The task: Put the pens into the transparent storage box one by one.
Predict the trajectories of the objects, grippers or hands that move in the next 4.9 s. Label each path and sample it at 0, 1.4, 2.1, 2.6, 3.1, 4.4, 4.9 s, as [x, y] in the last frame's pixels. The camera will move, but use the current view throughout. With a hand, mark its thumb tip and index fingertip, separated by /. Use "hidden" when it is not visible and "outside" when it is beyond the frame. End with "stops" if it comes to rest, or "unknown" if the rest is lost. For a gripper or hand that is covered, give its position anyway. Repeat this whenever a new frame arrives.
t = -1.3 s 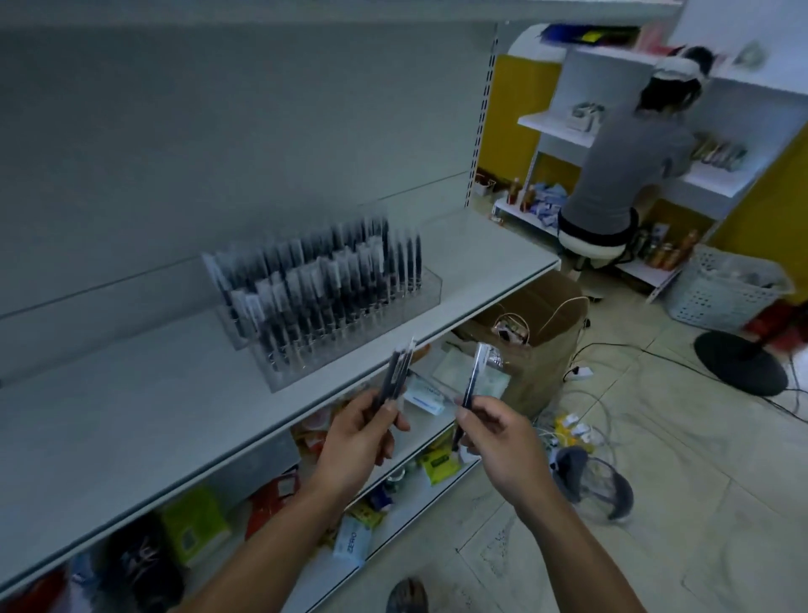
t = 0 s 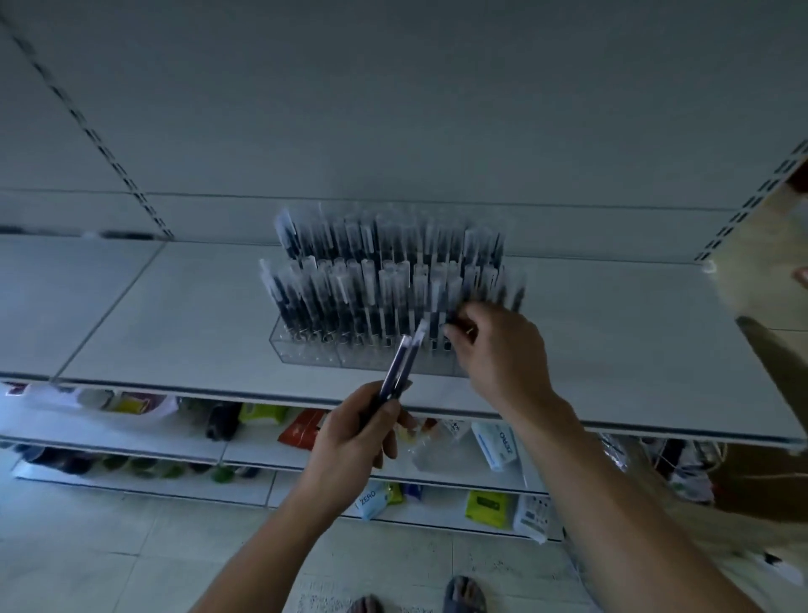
black pen with clear cap: [408, 361] [523, 283] [473, 310] [460, 318] hidden hidden hidden
black pen with clear cap: [391, 373] [404, 363] [416, 377] [440, 374] [556, 311] [488, 315] hidden
left hand: [390, 405]/[409, 384] [385, 385]/[413, 390] [397, 405]/[422, 399] [416, 396]/[427, 386] [432, 402]/[430, 356] [412, 399]/[424, 349] [82, 480]/[125, 430]
right hand: [446, 320]/[460, 328] [485, 312]/[494, 306] [461, 325]/[474, 330] [477, 389]/[475, 366] [532, 338]/[539, 327] [481, 343]/[488, 335] [237, 390]/[249, 365]

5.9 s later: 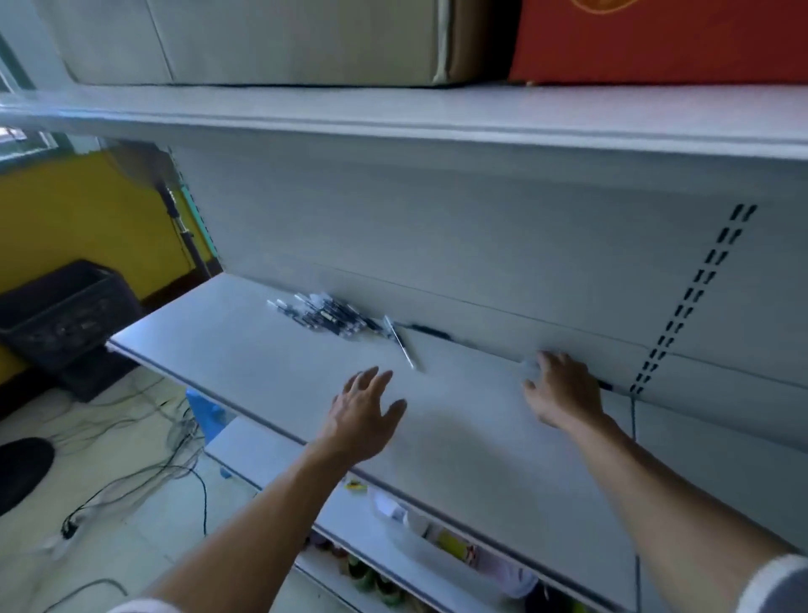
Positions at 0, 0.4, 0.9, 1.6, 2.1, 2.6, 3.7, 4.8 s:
black pen with clear cap: [571, 378] [572, 377] [472, 362] [465, 362] [465, 372] [463, 369] hidden outside
left hand: [403, 395]/[389, 362] [384, 337]/[382, 305] [383, 356]/[387, 323] [364, 353]/[379, 328] [349, 359]/[361, 350] [356, 345]/[359, 351] outside outside
right hand: [526, 376]/[540, 357] [531, 370]/[537, 355] [430, 365]/[437, 358] [418, 384]/[421, 383] [442, 386]/[444, 375] [448, 391]/[447, 391] unknown

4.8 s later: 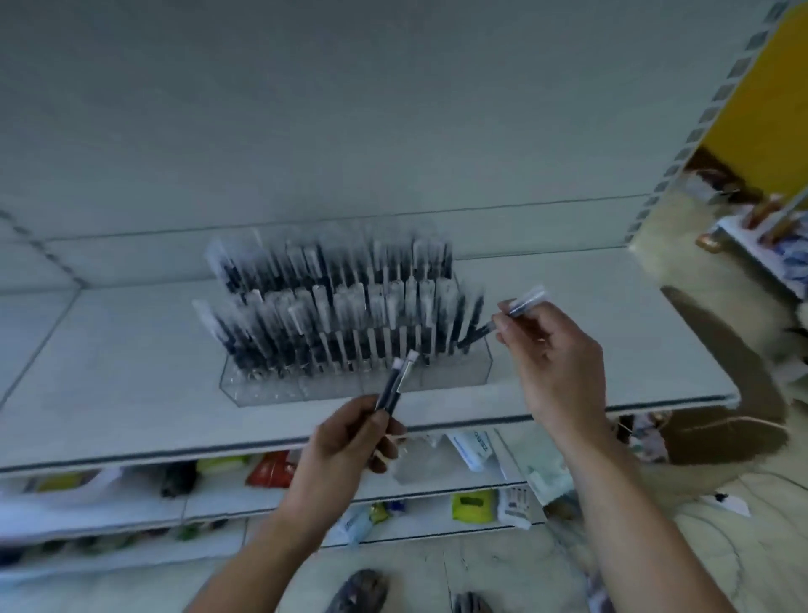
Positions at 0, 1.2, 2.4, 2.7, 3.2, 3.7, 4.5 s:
black pen with clear cap: [401, 382] [472, 417] [475, 321] [473, 324] hidden hidden hidden
black pen with clear cap: [388, 387] [430, 380] [419, 412] [432, 415] [471, 418] [389, 438] [230, 349]
left hand: [379, 416]/[398, 420] [422, 404]/[446, 400] [407, 438]/[434, 432] [423, 445]/[445, 436] [461, 432]/[478, 428] [347, 422]/[386, 435] [190, 420]/[205, 360]
right hand: [499, 317]/[497, 316] [496, 399]/[495, 386] [471, 329]/[478, 335] [470, 334]/[477, 333] [480, 419]/[472, 402] [409, 435]/[407, 431] [212, 363]/[231, 360]

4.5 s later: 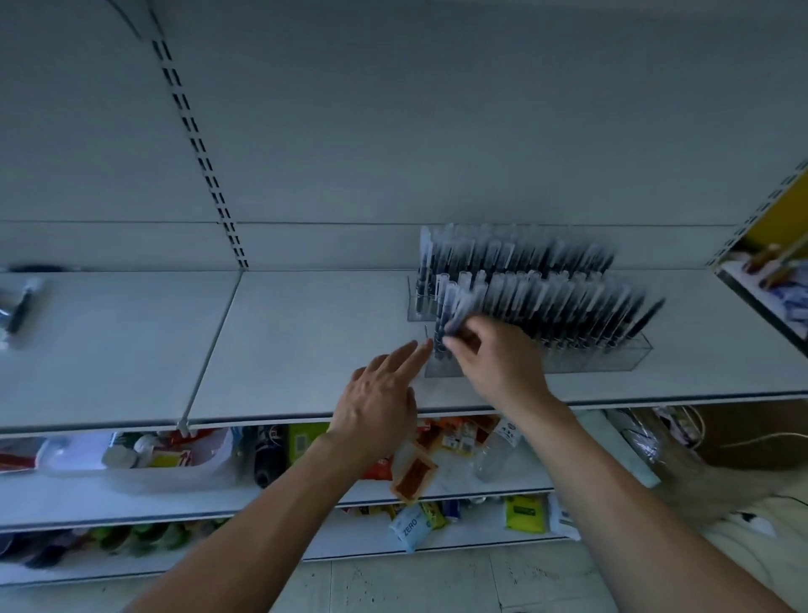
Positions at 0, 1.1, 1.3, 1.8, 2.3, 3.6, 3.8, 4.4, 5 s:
black pen with clear cap: [19, 312] [19, 312] [19, 312] [19, 312] [15, 308] outside outside [545, 406] [486, 317]
black pen with clear cap: hidden hidden hidden hidden hidden [283, 508] [363, 500] [469, 361] [435, 369]
black pen with clear cap: hidden hidden hidden hidden hidden [248, 486] [324, 489] [447, 363] [409, 381]
left hand: [409, 382]/[427, 330] [198, 448]/[207, 415] [19, 453]/[27, 415] outside outside [249, 523]/[270, 518] [330, 521]/[354, 517] [452, 385]/[472, 382] [424, 401]/[438, 389]
right hand: [444, 330]/[451, 331] [265, 390]/[278, 363] [97, 394]/[124, 359] outside [10, 340]/[9, 331] outside/[303, 606] outside [539, 406]/[541, 396] [479, 326]/[487, 331]

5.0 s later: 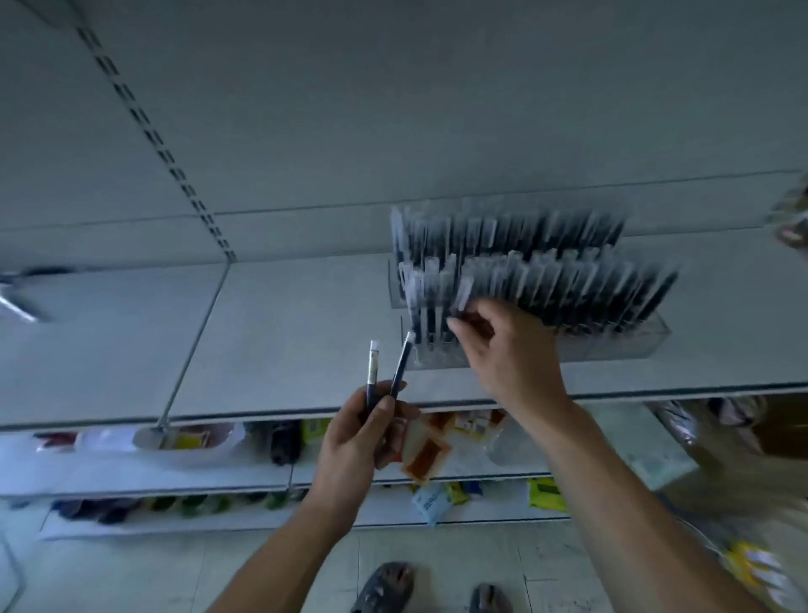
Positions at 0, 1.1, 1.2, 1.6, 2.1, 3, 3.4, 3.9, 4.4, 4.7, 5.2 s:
black pen with clear cap: [458, 307] [440, 305] [440, 305] hidden hidden hidden hidden hidden hidden hidden hidden
black pen with clear cap: [400, 367] [418, 409] [454, 374] [448, 295] [435, 308] [431, 309] [422, 314] [411, 324] hidden hidden hidden
black pen with clear cap: [371, 380] [383, 380] [349, 371] [354, 395] [358, 403] [364, 403] [367, 401] [368, 398] [373, 367] [381, 368] [432, 392]
left hand: [387, 402]/[404, 388] [396, 396]/[420, 402] [365, 384]/[395, 391] [340, 401]/[367, 437] [344, 413]/[367, 449] [351, 418]/[380, 450] [352, 414]/[385, 445] [355, 413]/[386, 441] [363, 380]/[391, 404] [368, 381]/[397, 407] [428, 400]/[430, 391]
right hand: [451, 317]/[462, 321] [438, 400]/[433, 387] [453, 384]/[454, 374] [432, 313]/[443, 323] [419, 322]/[443, 332] [420, 322]/[444, 347] [417, 327]/[432, 320] [415, 333]/[432, 306] [423, 271]/[422, 261] [422, 272]/[425, 265] [449, 396]/[435, 367]

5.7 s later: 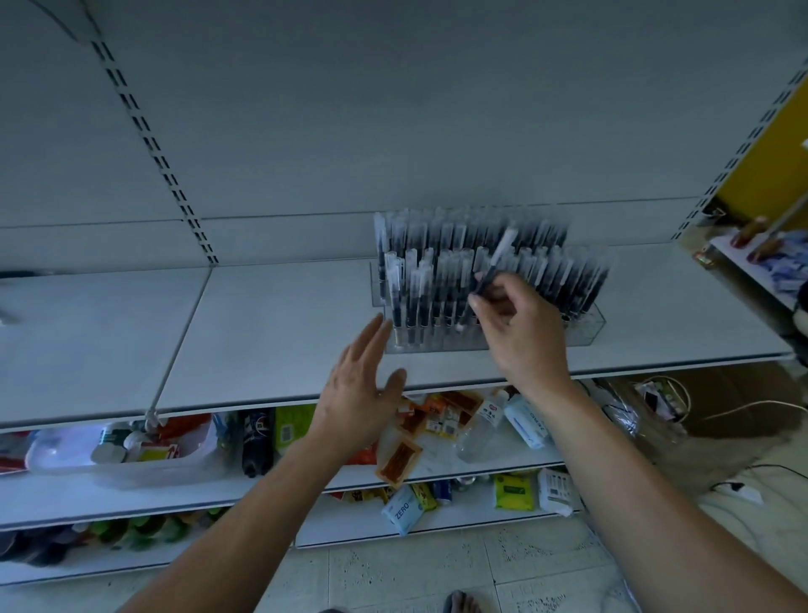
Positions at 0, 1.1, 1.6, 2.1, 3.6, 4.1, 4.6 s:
pile of black pens: hidden hidden outside outside [6, 311] outside [59, 308]
left hand: [406, 367]/[393, 314] [386, 382]/[387, 321] [147, 405]/[149, 369] outside outside outside [58, 306]/[57, 279]
right hand: [473, 295]/[479, 303] [431, 364]/[436, 343] [219, 361]/[236, 339] outside outside/[61, 308] outside/[45, 290] [41, 318]/[99, 304]

